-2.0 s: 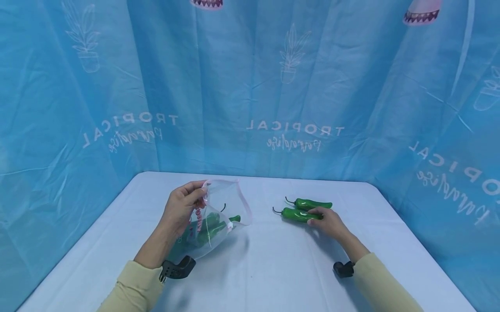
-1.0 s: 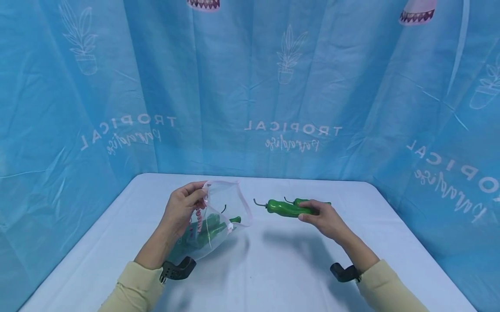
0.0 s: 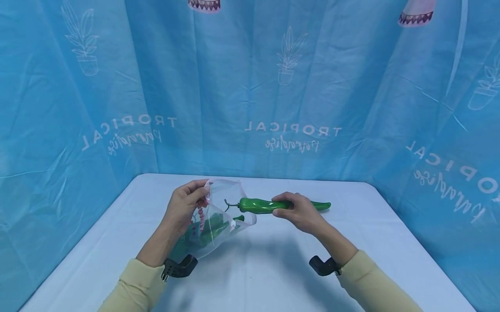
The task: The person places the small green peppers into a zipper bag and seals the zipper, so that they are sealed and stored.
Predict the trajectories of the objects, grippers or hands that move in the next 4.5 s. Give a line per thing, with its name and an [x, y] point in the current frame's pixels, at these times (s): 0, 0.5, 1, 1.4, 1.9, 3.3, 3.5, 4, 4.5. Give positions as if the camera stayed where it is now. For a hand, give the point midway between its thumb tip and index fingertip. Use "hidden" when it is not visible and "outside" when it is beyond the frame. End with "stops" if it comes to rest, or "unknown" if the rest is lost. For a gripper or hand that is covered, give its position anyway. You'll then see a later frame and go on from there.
small green pepper: [262, 206] [246, 206] [234, 208] [229, 209] hidden hidden hidden hidden hidden
right hand: [267, 207] [251, 206] [238, 207] [231, 208] [227, 204] [289, 198] [296, 199] [306, 199] [312, 199]

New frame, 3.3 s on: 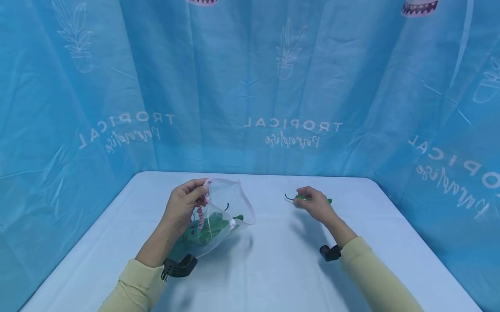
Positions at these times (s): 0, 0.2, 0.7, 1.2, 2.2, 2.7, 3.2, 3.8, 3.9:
small green pepper: [310, 200] [309, 201] [310, 202] [310, 202] [310, 202] [307, 203] [302, 205] [292, 204] [288, 205]
right hand: [290, 195] [297, 196] [306, 196] [313, 196] [312, 204] [309, 203] [303, 204] [294, 205] [291, 205]

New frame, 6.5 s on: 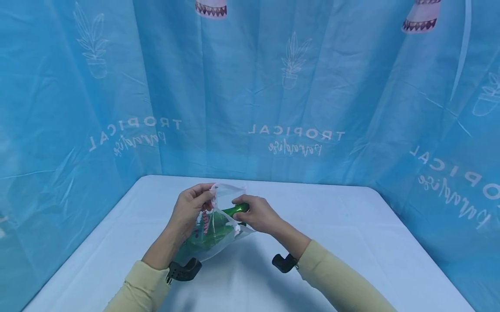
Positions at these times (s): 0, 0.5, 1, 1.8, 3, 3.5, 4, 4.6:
clear zipper bag: [214, 224] [212, 223] [210, 220] [207, 230] [201, 241] stops
left hand: [210, 189] [206, 187] [203, 183] [219, 195] [237, 212] [232, 215] [228, 239] [239, 271]
right hand: [228, 209] [236, 205] [248, 205] [261, 211] [265, 226] [263, 232] [260, 238] [253, 253]

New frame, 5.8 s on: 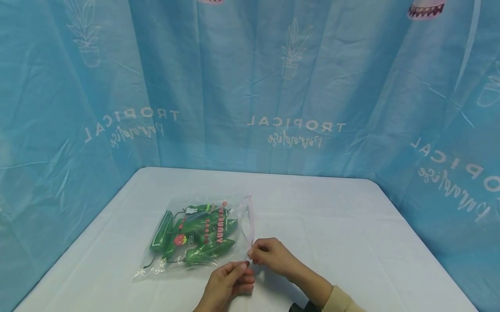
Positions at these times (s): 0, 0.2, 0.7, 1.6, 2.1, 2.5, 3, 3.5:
right hand: [245, 255] [244, 255] [242, 255] [239, 246] [236, 246] [235, 238] [239, 218] [238, 206]

